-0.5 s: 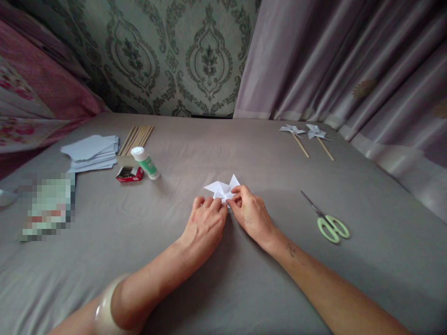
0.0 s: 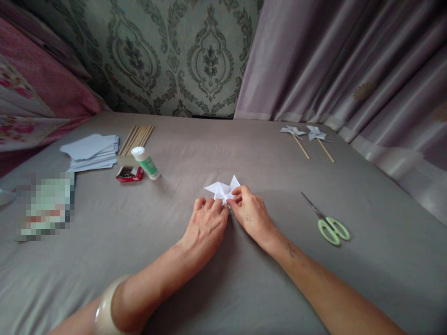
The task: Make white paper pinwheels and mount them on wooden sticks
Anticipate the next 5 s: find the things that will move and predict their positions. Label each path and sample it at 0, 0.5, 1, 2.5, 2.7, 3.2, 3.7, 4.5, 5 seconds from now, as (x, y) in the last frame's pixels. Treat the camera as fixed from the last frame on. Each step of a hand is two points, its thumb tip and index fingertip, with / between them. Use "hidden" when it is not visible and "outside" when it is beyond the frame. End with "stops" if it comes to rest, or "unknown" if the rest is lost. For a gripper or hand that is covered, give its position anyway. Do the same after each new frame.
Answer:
left hand: (221, 216)/(224, 218) (220, 216)/(224, 217) (221, 215)/(224, 216) (222, 215)/(224, 216) (222, 216)/(225, 217) (221, 214)/(222, 219) (215, 209)/(221, 211) (232, 220)/(239, 214) (229, 214)/(235, 211)
right hand: (231, 200)/(232, 194) (231, 200)/(232, 196) (232, 198)/(232, 198) (236, 202)/(226, 196) (233, 204)/(225, 199) (246, 191)/(236, 186) (246, 195)/(243, 184) (244, 195)/(239, 195) (244, 199)/(238, 191)

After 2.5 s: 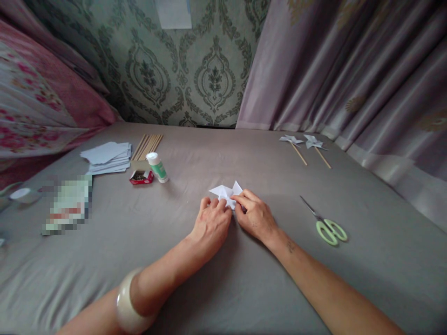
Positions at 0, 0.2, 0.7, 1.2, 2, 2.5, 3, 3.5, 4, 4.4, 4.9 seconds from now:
left hand: (226, 215)/(228, 216) (226, 216)/(229, 217) (225, 214)/(226, 219) (220, 209)/(225, 211) (235, 220)/(241, 215) (233, 214)/(238, 211) (227, 204)/(233, 202) (222, 202)/(230, 192) (224, 204)/(226, 205) (228, 207)/(229, 207) (227, 208)/(231, 206)
right hand: (239, 204)/(229, 198) (236, 205)/(228, 201) (248, 193)/(238, 189) (248, 197)/(245, 187) (246, 197)/(242, 198) (246, 201)/(240, 194) (238, 204)/(236, 204) (234, 207)/(231, 210) (235, 203)/(232, 202) (236, 202)/(234, 199) (236, 202)/(235, 199)

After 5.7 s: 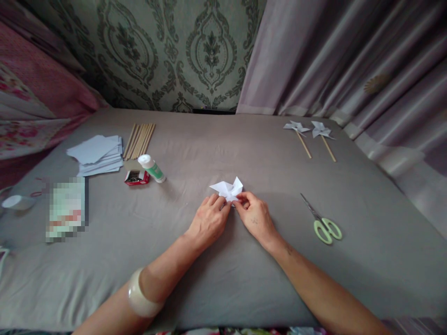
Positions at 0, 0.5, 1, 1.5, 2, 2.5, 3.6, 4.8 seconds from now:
left hand: (226, 210)/(230, 205) (227, 211)/(230, 208) (228, 210)/(228, 209) (228, 211)/(229, 210) (228, 211)/(227, 214) (214, 191)/(217, 190) (209, 189)/(213, 189) (206, 188)/(210, 188)
right hand: (235, 202)/(235, 198) (235, 202)/(235, 197) (238, 201)/(230, 198) (235, 203)/(229, 199) (233, 200)/(232, 204) (236, 195)/(229, 197) (234, 198)/(231, 201) (246, 197)/(241, 198)

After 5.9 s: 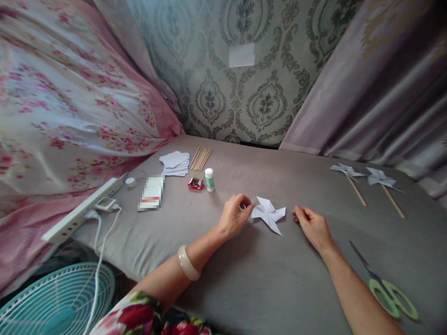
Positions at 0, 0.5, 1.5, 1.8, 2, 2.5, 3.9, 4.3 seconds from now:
small metal pin: hidden hidden hidden hidden hidden hidden (223, 189) (271, 217)
left hand: (252, 206)/(251, 208) (188, 178)/(190, 178) (195, 182)/(196, 183) (195, 182)/(196, 182) (196, 182)/(195, 182) (196, 183)/(194, 183) (226, 188)/(223, 190) (276, 219)/(267, 224)
right hand: (294, 207)/(292, 215) (292, 209)/(290, 216) (292, 210)/(289, 216) (292, 209)/(289, 216) (292, 207)/(289, 216) (293, 208)/(290, 216) (294, 207)/(295, 208) (274, 220)/(271, 217)

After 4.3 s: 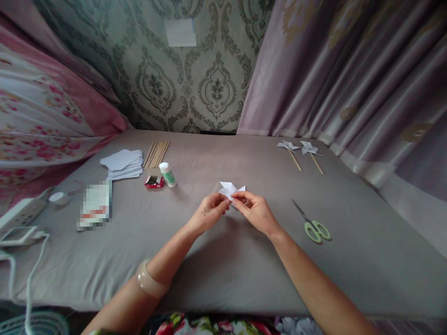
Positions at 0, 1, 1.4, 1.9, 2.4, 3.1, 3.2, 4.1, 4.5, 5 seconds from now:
white paper pinwheel: (230, 194) (235, 195) (231, 195) (236, 193) (234, 189) (243, 192) stops
small metal pin: (230, 199) (244, 197) (247, 194) (246, 196) (244, 195) (243, 196) (243, 196) hidden hidden hidden
left hand: (234, 200)/(228, 206) (236, 188)/(235, 194) (223, 186)/(219, 189) (231, 190)/(228, 192) (234, 186)/(227, 189) (241, 192)/(241, 196) stops
right hand: (233, 201)/(230, 199) (244, 197)/(243, 198) (247, 195)/(247, 196) (244, 196)/(245, 198) (245, 198)/(244, 199) stops

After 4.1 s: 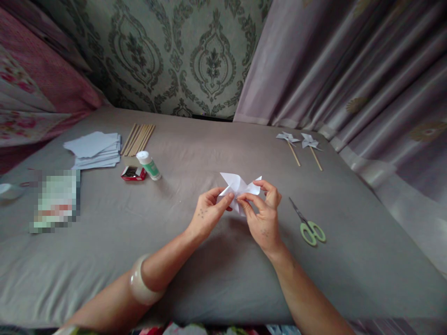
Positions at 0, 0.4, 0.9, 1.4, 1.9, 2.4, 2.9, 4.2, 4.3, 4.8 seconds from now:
white paper pinwheel: (238, 193) (238, 193) (238, 193) (238, 192) (237, 193) (238, 192) (234, 193) (227, 188) stops
left hand: (237, 194)/(237, 195) (237, 195)/(237, 197) (238, 195)/(237, 197) (236, 200)/(238, 199) (235, 201)/(237, 200) (236, 200)/(237, 197) (231, 193)/(231, 194) (224, 189)/(222, 187) stops
right hand: (241, 199)/(238, 199) (241, 200)/(238, 199) (240, 200)/(238, 199) (240, 199)/(238, 201) (239, 200)/(237, 201) (241, 201)/(238, 202) (260, 207)/(261, 209) (250, 230)/(247, 234) (251, 231)/(248, 236) (253, 228)/(250, 231)

